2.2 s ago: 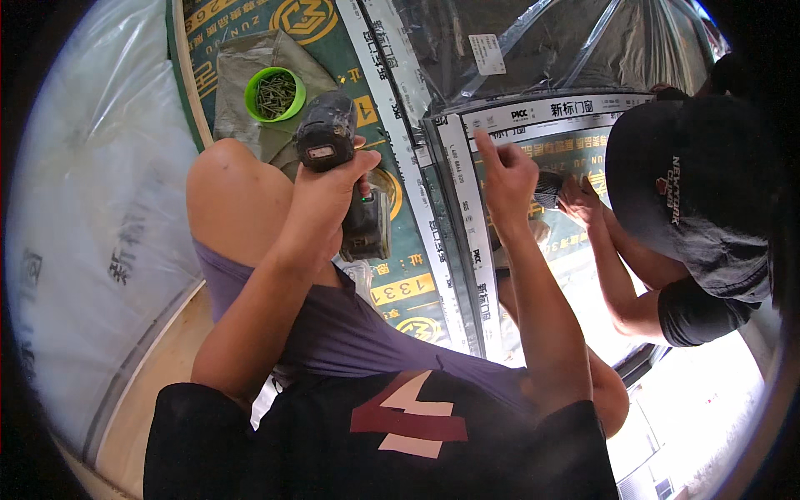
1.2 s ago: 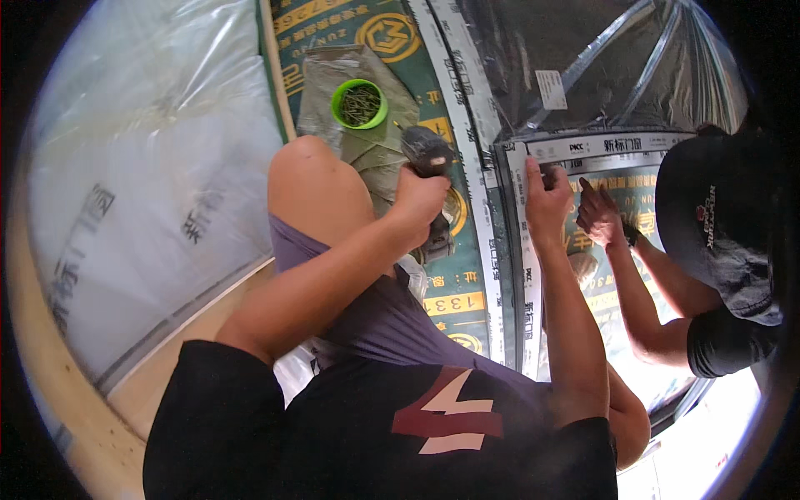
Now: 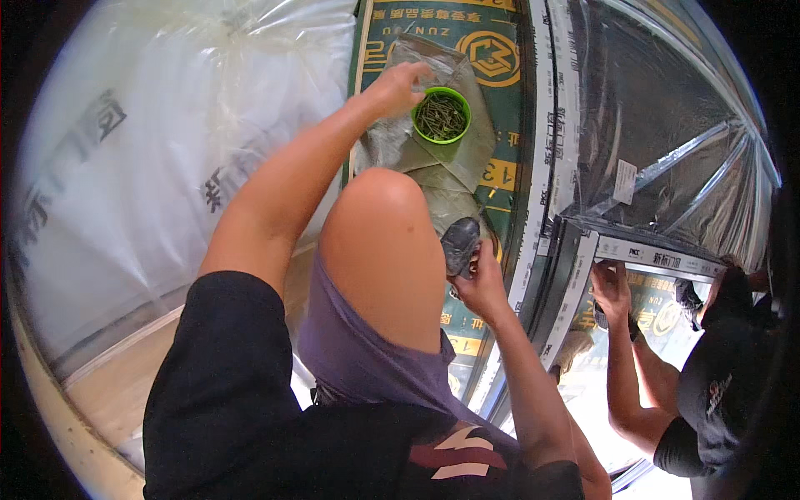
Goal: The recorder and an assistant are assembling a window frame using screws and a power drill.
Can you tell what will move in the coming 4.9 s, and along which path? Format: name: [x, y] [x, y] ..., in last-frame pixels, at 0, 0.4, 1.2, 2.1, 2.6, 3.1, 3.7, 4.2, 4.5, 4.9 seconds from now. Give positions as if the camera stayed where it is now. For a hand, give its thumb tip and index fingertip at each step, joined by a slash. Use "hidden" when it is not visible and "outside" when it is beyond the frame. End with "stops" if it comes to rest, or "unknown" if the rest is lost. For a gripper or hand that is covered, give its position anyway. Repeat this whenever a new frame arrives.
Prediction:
black cordless drill: [461, 250] [441, 207] [415, 198] stops
left hand: [422, 93]/[429, 79] [442, 118]/[453, 106] [405, 113]/[398, 101] [412, 126]/[405, 105] stops
right hand: [450, 267]/[469, 241] [430, 247]/[455, 228] [472, 141]/[481, 143] [457, 129]/[457, 126] [471, 110]/[471, 104] [458, 124]/[456, 110] [441, 125]/[441, 115] [457, 127]/[459, 118] [447, 126]/[450, 116] [448, 131]/[455, 126]

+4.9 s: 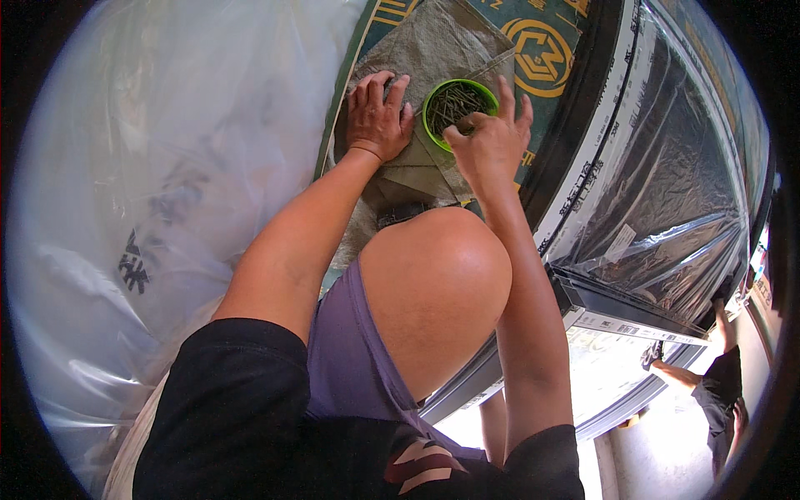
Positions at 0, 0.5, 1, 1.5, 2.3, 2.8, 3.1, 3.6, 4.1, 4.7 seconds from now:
green cup of screws: [460, 115] [460, 115] [460, 115] [460, 115] [460, 115] [460, 115] [460, 117] [550, 115] [594, 132] [614, 159]
right hand: [456, 126]/[465, 121] [459, 115]/[469, 97] [464, 140]/[467, 123] [468, 112]/[470, 93] [452, 95]/[460, 87] [487, 130]/[509, 122] [481, 134]/[472, 115] [542, 137]/[533, 124] [567, 149]/[554, 140] [572, 172]/[569, 155]

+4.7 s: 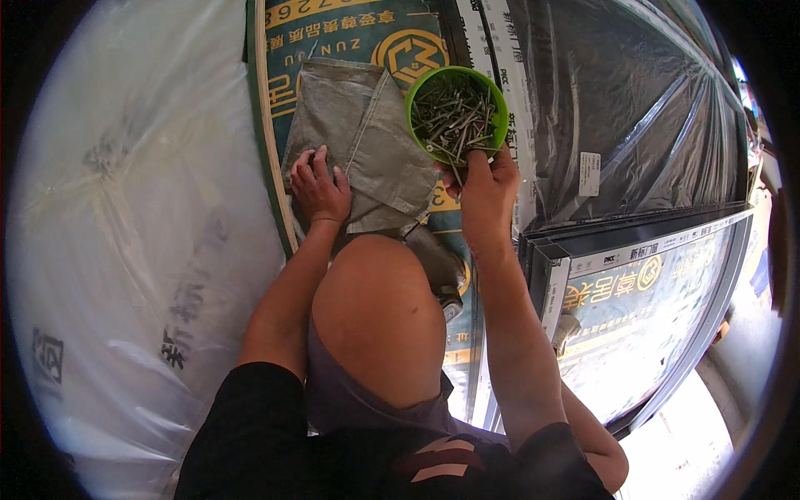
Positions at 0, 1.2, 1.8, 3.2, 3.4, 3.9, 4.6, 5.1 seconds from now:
green cup of screws: [458, 115] [417, 149] [415, 150] [675, 407] [681, 411] [681, 397] [671, 401] [671, 401]
left hand: [336, 165]/[324, 144] [338, 166]/[324, 146] [338, 166]/[325, 144] [678, 231]/[671, 237] [695, 317]/[699, 357] [687, 318]/[699, 347] [686, 322]/[697, 332] [684, 331]/[693, 334]
right hand: [474, 145]/[463, 133] [434, 163]/[443, 147] [437, 131]/[447, 138] [665, 419]/[657, 406] [667, 413]/[672, 399] [657, 416]/[674, 400] [665, 412]/[691, 396] [654, 431]/[670, 419]

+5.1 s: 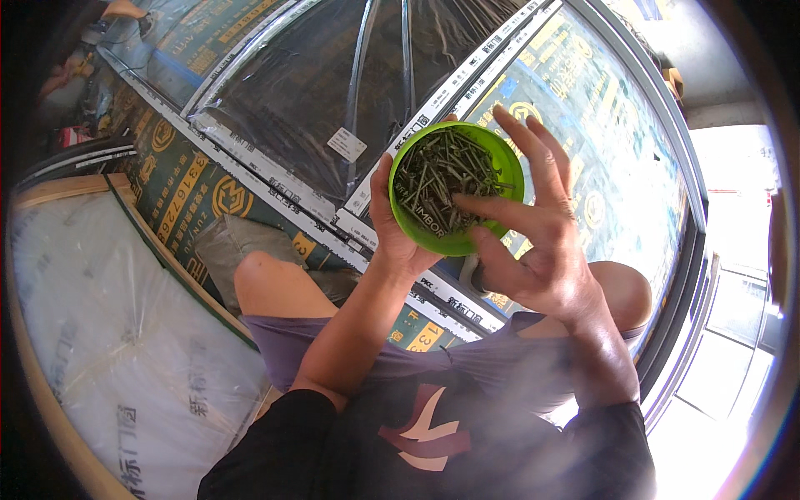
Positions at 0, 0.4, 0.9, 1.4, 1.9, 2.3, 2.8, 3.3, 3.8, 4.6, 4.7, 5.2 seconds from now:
green cup of screws: [456, 187] [457, 184] [458, 190] [466, 195] [454, 183] [458, 178] [414, 198] [411, 192] [409, 197] [411, 202] [409, 203] [403, 204]
left hand: [378, 152]/[450, 124] [382, 145]/[444, 114] [384, 151]/[454, 121] [401, 151]/[467, 129] [391, 149]/[456, 128] [413, 149]/[434, 137] [373, 178]/[386, 158] [367, 176]/[385, 153] [353, 187]/[382, 159] [356, 187]/[385, 160] [354, 188]/[384, 162] [347, 198]/[379, 162]
right hand: [497, 223]/[479, 197] [514, 197]/[511, 176] [493, 207]/[475, 187] [489, 204]/[477, 174] [513, 182]/[532, 129] [507, 155]/[483, 147] [461, 172]/[435, 169] [462, 176]/[435, 158] [460, 178]/[430, 170] [462, 185]/[434, 167] [461, 186]/[432, 168] [456, 191]/[428, 169]

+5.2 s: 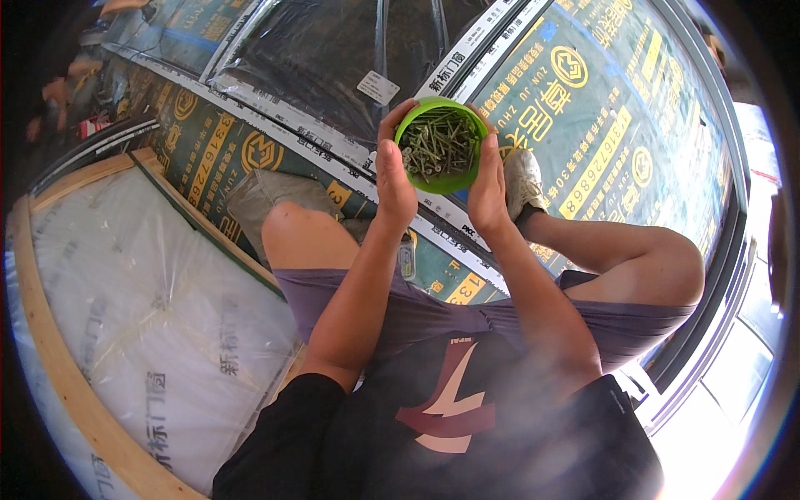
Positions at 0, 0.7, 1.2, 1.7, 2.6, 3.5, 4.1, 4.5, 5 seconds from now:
long metal screw: hidden hidden hidden hidden hidden hidden hidden [481, 156] [477, 129]
left hand: [376, 139]/[411, 101] [376, 135]/[407, 104] [388, 126]/[398, 99] [390, 131]/[403, 102] [363, 131]/[391, 102] [377, 138]/[399, 110] [390, 148]/[397, 106] [381, 149]/[393, 108] [367, 142]/[391, 105]
right hand: [499, 130]/[467, 108] [498, 131]/[464, 110] [484, 122]/[478, 97] [461, 129]/[459, 119] [511, 111]/[489, 126] [472, 139]/[461, 138] [456, 141]/[466, 131] [478, 155]/[483, 145] [504, 131]/[496, 136]

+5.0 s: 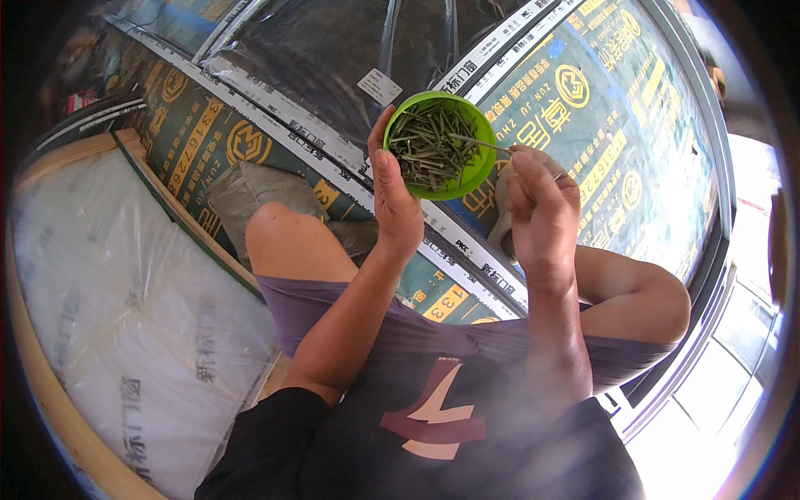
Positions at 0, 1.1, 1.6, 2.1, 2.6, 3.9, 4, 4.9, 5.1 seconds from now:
black cordless drill: [359, 242] [359, 242] [359, 242] [359, 242] [359, 242] [359, 242] [356, 294] [345, 311] [346, 319]
green cup of screws: [439, 145] [299, 97] [255, 90] [248, 100] stops
long metal screw: [490, 146] [549, 150] [536, 166] [418, 34] [335, 97] [356, 174] [362, 179] [374, 173] [376, 178]
left hand: [371, 147]/[398, 108] [267, 104]/[285, 95] [224, 86]/[222, 99] [402, 126]/[387, 100] [465, 162]/[450, 128] [339, 264]/[331, 287] [340, 252]/[332, 277] [315, 257]/[329, 264] [311, 261]/[326, 271]
right hand: [519, 152]/[508, 155] [555, 136]/[545, 152] [533, 147]/[526, 167] [411, 21]/[410, 35] [331, 87]/[326, 99] [348, 183]/[351, 172] [352, 186]/[356, 175] [375, 172]/[371, 167] [373, 180]/[370, 174]

